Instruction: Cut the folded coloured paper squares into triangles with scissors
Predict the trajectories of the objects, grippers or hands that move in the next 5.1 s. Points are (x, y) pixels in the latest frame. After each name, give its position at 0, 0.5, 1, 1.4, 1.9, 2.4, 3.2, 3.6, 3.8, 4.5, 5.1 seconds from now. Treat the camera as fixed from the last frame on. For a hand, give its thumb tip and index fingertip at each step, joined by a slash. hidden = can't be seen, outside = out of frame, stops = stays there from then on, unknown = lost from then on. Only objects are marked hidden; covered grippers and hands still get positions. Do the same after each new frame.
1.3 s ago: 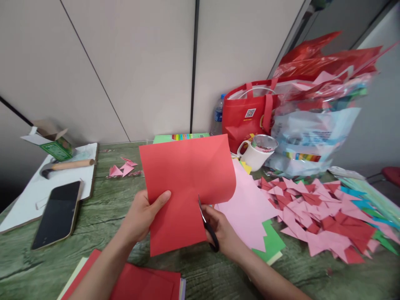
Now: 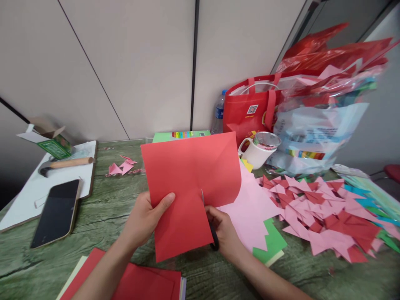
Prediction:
red paper sheet: (189, 192) (185, 196) (186, 198) (186, 198) (191, 201) (191, 202) (191, 202) (191, 202) (190, 202) (184, 214) (187, 216)
black-handled scissors: (211, 225) (211, 224) (209, 218) (208, 215) (210, 216) (211, 216) (212, 216) (212, 217) (213, 218) (208, 219) (211, 225)
left hand: (174, 196)/(178, 191) (173, 196)/(176, 194) (175, 195)/(176, 194) (175, 195)/(177, 195) (180, 200)/(182, 199) (181, 200)/(183, 198) (181, 201)/(184, 198) (180, 200)/(183, 200) (181, 201)/(183, 199) (176, 198)/(177, 196) (180, 203)/(182, 198)
right hand: (193, 232)/(196, 218) (194, 230)/(196, 218) (194, 228)/(197, 219) (194, 226)/(197, 220) (195, 226)/(198, 212) (195, 228)/(199, 214) (196, 225)/(200, 217) (196, 224)/(200, 218) (196, 223)/(200, 218) (192, 229)/(193, 218) (194, 231)/(196, 214)

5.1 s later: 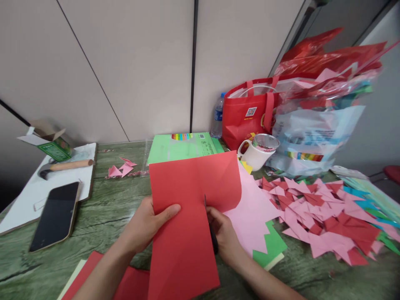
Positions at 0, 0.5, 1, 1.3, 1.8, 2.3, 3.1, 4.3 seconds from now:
red paper sheet: (187, 218) (187, 218) (186, 219) (187, 219) (179, 218) (173, 235) (171, 231) (179, 229)
black-handled scissors: (211, 227) (211, 227) (212, 226) (212, 225) (209, 227) (207, 231) (202, 240) (208, 230)
left hand: (180, 205)/(182, 201) (180, 205)/(182, 202) (180, 205)/(183, 202) (181, 206)/(183, 202) (167, 201)/(174, 199) (165, 200)/(170, 198) (166, 206)/(170, 205) (173, 204)/(176, 204)
right hand: (193, 234)/(196, 216) (194, 229)/(196, 218) (195, 229)/(197, 220) (195, 227)/(197, 222) (204, 226)/(201, 212) (188, 236)/(186, 210) (185, 238)/(185, 205) (189, 235)/(190, 224)

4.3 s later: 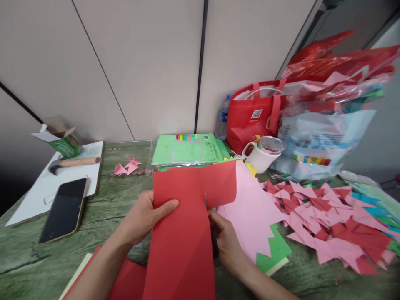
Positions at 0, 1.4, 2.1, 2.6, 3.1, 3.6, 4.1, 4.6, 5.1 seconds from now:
red paper sheet: (184, 227) (186, 231) (186, 231) (186, 231) (186, 231) (189, 230) (185, 235) stops
left hand: (179, 202)/(182, 203) (184, 209)/(187, 207) (184, 209)/(187, 206) (185, 209)/(189, 204) (185, 210)/(190, 203) (184, 209)/(189, 203) (185, 206)/(186, 210) (186, 208)/(186, 213) (186, 208)/(186, 214)
right hand: (193, 233)/(195, 223) (198, 228)/(197, 210) (197, 228)/(198, 217) (201, 223)/(198, 218) (201, 224)/(199, 221) (201, 225)/(199, 223) (198, 226)/(198, 214) (200, 224)/(200, 214) (201, 223)/(200, 217)

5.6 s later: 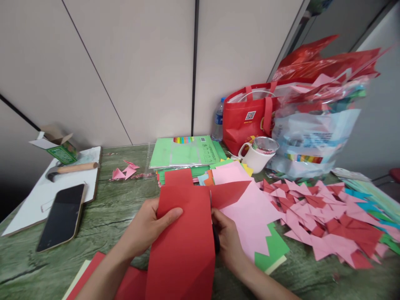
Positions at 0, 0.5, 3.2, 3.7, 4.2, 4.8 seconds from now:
red paper sheet: (184, 238) (183, 238) (252, 217) (249, 207) stops
black-handled scissors: (214, 226) (214, 226) hidden hidden hidden (220, 220)
black smartphone: (62, 217) (62, 217) (62, 217) (62, 217) (53, 222) (55, 221)
left hand: (183, 210)/(183, 216) (184, 212)/(184, 217) (225, 187)/(211, 164) (118, 188)/(109, 175) (81, 201)/(56, 199) (163, 193)/(156, 185)

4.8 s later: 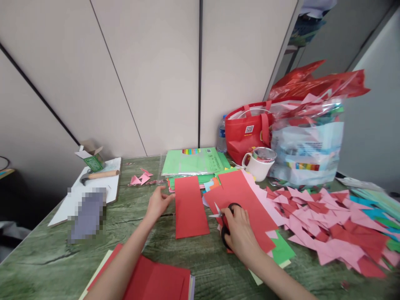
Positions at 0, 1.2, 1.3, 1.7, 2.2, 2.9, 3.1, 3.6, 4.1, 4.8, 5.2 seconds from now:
black-handled scissors: (225, 220) (227, 203) (228, 204) (227, 211) (233, 207) (237, 198) (242, 193) (239, 194) (214, 220) stops
red paper sheet: (190, 207) (202, 184) (206, 183) (210, 191) (193, 183) (200, 195) (199, 186) (191, 160) (196, 162) (201, 165) (201, 165)
left hand: (174, 194)/(168, 189) (188, 183)/(188, 179) (189, 182)/(188, 178) (191, 183)/(188, 180) (189, 186)/(193, 181) (191, 192)/(195, 185) (183, 185)/(187, 183) (177, 176)/(179, 172) (181, 178)/(184, 176) (186, 181)/(189, 179) (186, 181)/(190, 180)
right hand: (229, 227)/(221, 214) (214, 202)/(223, 198) (216, 202)/(225, 198) (217, 206)/(222, 202) (219, 210)/(220, 195) (226, 195)/(230, 190) (230, 192)/(235, 188) (230, 191)/(229, 187) (205, 227)/(202, 215) (205, 221)/(204, 212) (205, 222)/(204, 213)

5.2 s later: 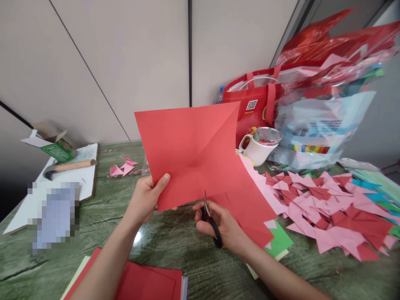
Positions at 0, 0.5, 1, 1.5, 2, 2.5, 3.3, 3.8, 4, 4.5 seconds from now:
black-handled scissors: (209, 218) (209, 218) (209, 218) (196, 202) (188, 200) stops
red paper sheet: (191, 155) (190, 155) (190, 156) (170, 145) stops
left hand: (172, 177)/(177, 174) (171, 177)/(177, 174) (171, 177)/(176, 174) (154, 171)/(160, 166) (150, 169)/(154, 165) stops
right hand: (197, 227)/(195, 212) (196, 226)/(195, 212) (197, 226)/(196, 212) (183, 211)/(183, 199) (177, 208)/(176, 198) stops

